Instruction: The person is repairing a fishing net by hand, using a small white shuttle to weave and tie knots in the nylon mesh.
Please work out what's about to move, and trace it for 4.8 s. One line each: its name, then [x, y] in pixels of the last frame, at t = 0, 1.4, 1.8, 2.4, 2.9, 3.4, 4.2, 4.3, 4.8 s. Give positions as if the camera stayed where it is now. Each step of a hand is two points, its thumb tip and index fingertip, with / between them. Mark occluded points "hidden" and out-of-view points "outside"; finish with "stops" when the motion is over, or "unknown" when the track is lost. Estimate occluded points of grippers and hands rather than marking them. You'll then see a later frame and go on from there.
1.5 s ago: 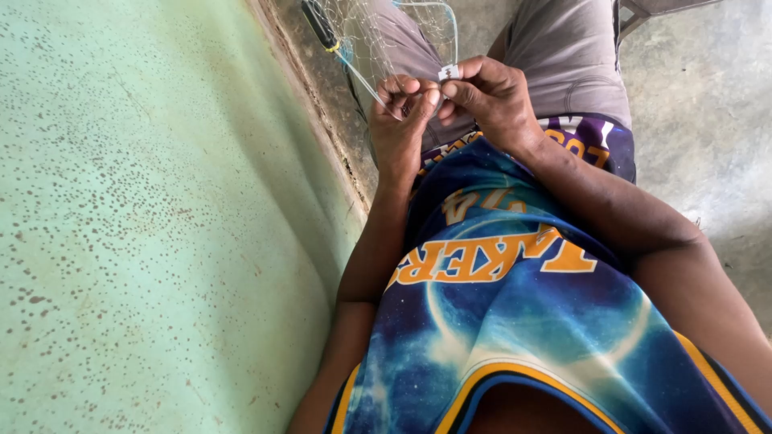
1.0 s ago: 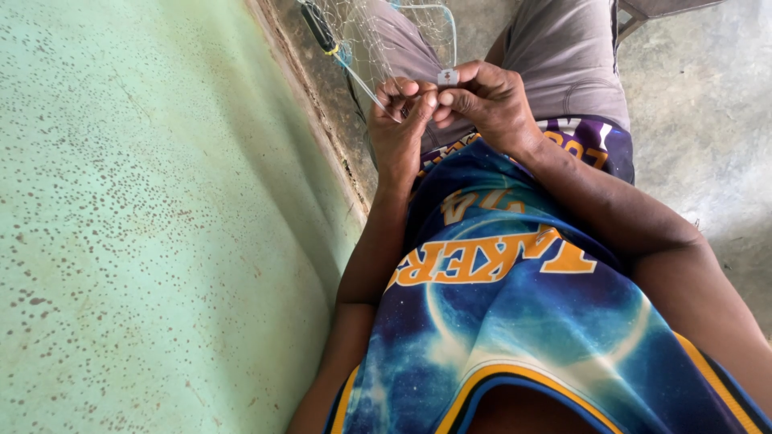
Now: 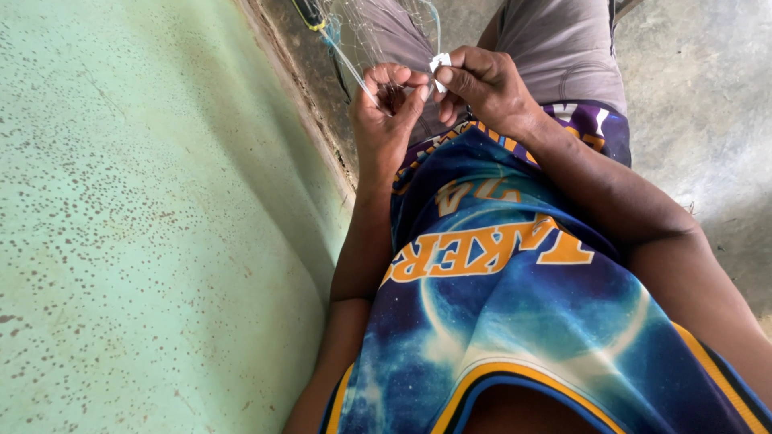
nylon fishing net with blue line and floats: [364, 29] [361, 22] [358, 19] [360, 21] outside outside outside outside outside
small razor blade: [439, 66] [447, 60] [442, 70] [441, 82] [447, 81] [447, 81] [445, 83] [447, 82] [451, 54]
left hand: [423, 86]/[408, 75] [412, 90]/[394, 82] [405, 84]/[394, 79] [416, 88]/[399, 84] [434, 95]/[414, 80] [425, 99]/[406, 84] [434, 100]/[427, 91] [431, 101]/[424, 92] [430, 92]/[427, 90]
right hand: [440, 76]/[437, 84] [446, 60]/[445, 70] [444, 73]/[439, 79] [443, 86]/[440, 89] [442, 83]/[446, 83] [443, 86]/[441, 81] [440, 94]/[446, 91] [440, 94]/[449, 93] [455, 69]/[445, 68]

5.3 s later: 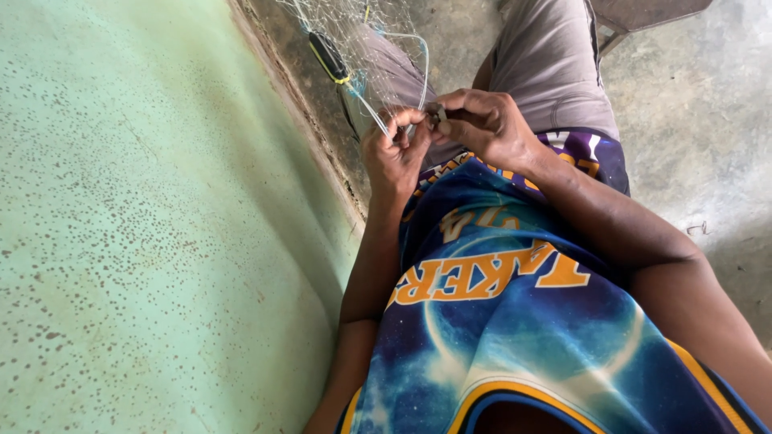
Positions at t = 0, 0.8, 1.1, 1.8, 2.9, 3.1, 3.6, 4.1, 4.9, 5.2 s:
nylon fishing net with blue line and floats: [359, 48] [373, 59] [372, 66] [380, 69] [380, 72] [381, 72] [369, 73] [370, 74] [377, 75] [380, 76]
left hand: [426, 122]/[419, 116] [427, 127]/[423, 117] [426, 124]/[423, 116] [430, 126]/[428, 123] [428, 127]/[427, 126] [427, 124]/[428, 123] [412, 129]/[410, 128] [411, 125]/[412, 125] [429, 131]/[430, 128] [429, 131]/[429, 130]
right hand: [437, 123]/[432, 114] [439, 117]/[432, 119] [439, 112]/[436, 118] [437, 108]/[440, 119] [437, 114]/[442, 130] [437, 121]/[441, 136] [447, 102]/[442, 107] [438, 115]/[435, 110] [431, 134]/[438, 126] [437, 125]/[443, 120]

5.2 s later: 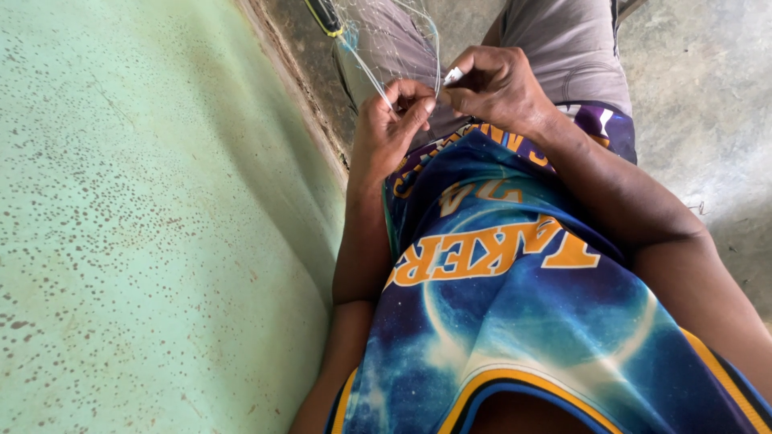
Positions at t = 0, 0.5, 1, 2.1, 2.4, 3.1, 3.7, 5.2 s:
nylon fishing net with blue line and floats: [380, 36] [369, 32] [364, 27] stops
small razor blade: [452, 76] [458, 57] [462, 65] [431, 86] [429, 89] [425, 92] stops
left hand: [433, 100]/[432, 100] [409, 96]/[411, 94] [404, 89]/[407, 91] [417, 95]/[414, 96] [414, 98]/[410, 97] [417, 104]/[412, 102] stops
right hand: [441, 95]/[448, 89] [448, 80]/[450, 72] [461, 64]/[459, 65] [436, 94]/[431, 88] [435, 95]/[431, 87] [431, 101]/[430, 93] stops

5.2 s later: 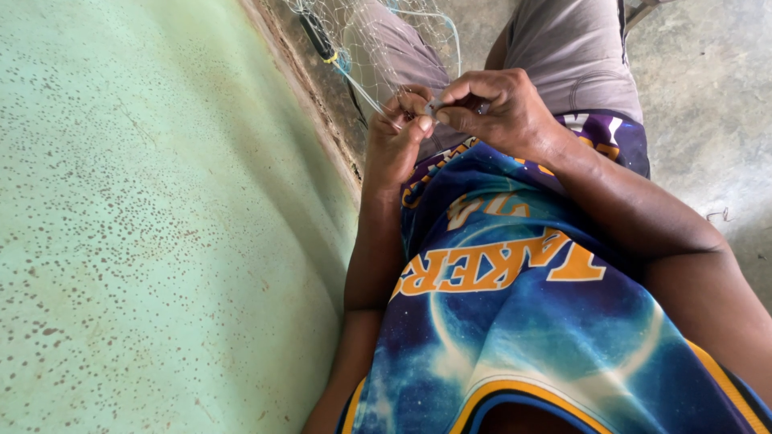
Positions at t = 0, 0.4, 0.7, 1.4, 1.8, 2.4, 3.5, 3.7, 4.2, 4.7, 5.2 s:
nylon fishing net with blue line and floats: [372, 42] [372, 45] [371, 45] [370, 46] [369, 47] [368, 47] [387, 42] [395, 46] [383, 36] [387, 20] [400, 39]
small razor blade: [432, 108] [432, 110] [431, 111] [431, 111] [430, 111] [429, 112] [534, 10] [536, 17] [546, 22] [559, 33] [571, 35]
left hand: [430, 118]/[423, 118] [430, 118]/[423, 120] [431, 119]/[424, 121] [430, 120]/[423, 120] [430, 118]/[421, 120] [430, 120]/[421, 120] [387, 90]/[391, 81] [390, 88]/[398, 76] [368, 86]/[381, 74] [360, 92]/[369, 85] [376, 100]/[384, 103]
right hand: [436, 118]/[437, 108] [435, 119]/[438, 112] [436, 116]/[438, 112] [434, 116]/[440, 115] [434, 116]/[439, 113] [434, 118]/[437, 115] [532, 13]/[529, 21] [536, 19]/[532, 25] [544, 24]/[542, 30] [565, 26]/[549, 31] [574, 29]/[575, 30]

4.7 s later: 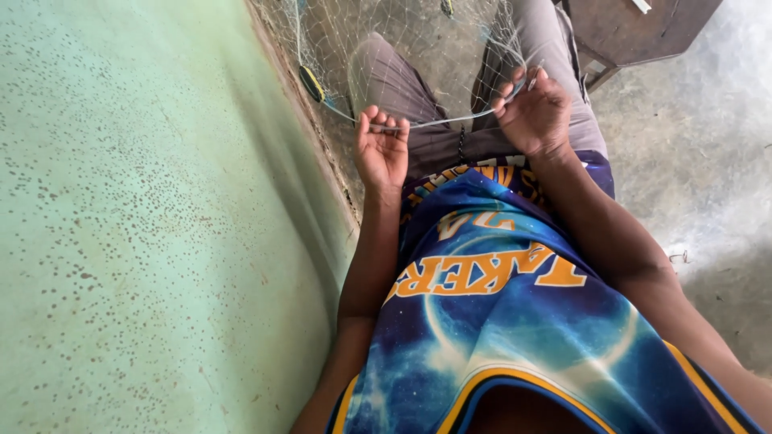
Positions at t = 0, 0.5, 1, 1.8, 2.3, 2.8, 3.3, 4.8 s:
nylon fishing net with blue line and floats: [392, 58] [402, 74] [402, 66] [406, 78] [404, 66] [391, 57] [379, 52] [393, 9]
small razor blade: [533, 80] [540, 81] [542, 73] [538, 70] [537, 72] [523, 80] [525, 82] [519, 69]
left hand: [363, 116]/[372, 111] [377, 124]/[384, 127] [381, 123]/[389, 120] [391, 125]/[393, 130] [389, 124]/[395, 125] [340, 132]/[348, 143] [330, 140]/[341, 148] [386, 145]/[385, 136]
right hand: [537, 74]/[525, 77] [545, 78]/[546, 79] [544, 72]/[546, 79] [540, 70]/[539, 77] [538, 71]/[540, 78] [531, 80]/[531, 84] [532, 83]/[533, 82] [530, 70]/[530, 71]

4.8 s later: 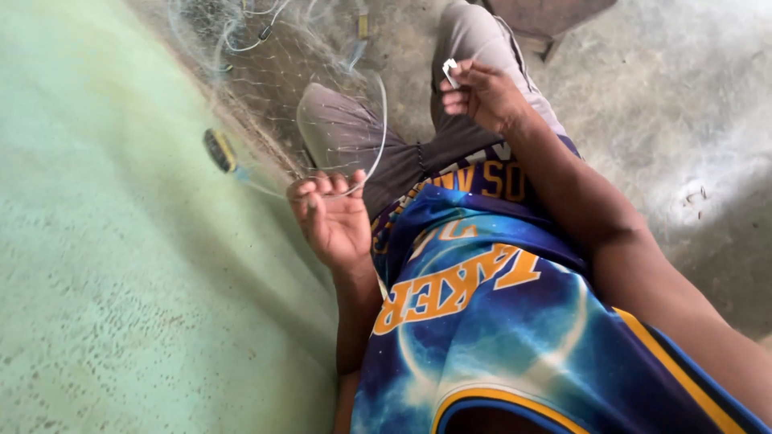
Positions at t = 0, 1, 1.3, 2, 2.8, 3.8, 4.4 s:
nylon fishing net with blue line and floats: [277, 78] outside outside outside outside [285, 12] [263, 5]
small razor blade: [450, 71] outside stops
white netting shuttle: hidden outside outside outside outside [463, 75] [445, 67]
left hand: [316, 199]/[312, 191] [314, 184]/[312, 176] [325, 183]/[322, 173] [327, 194]/[321, 188] [292, 184]/[257, 185] [391, 113]/[387, 111] [397, 138]/[393, 134]
right hand: [453, 73]/[452, 74] [560, 86]/[557, 86] [532, 100]/[532, 103] outside outside [467, 77]/[459, 61] [446, 51]/[427, 45]

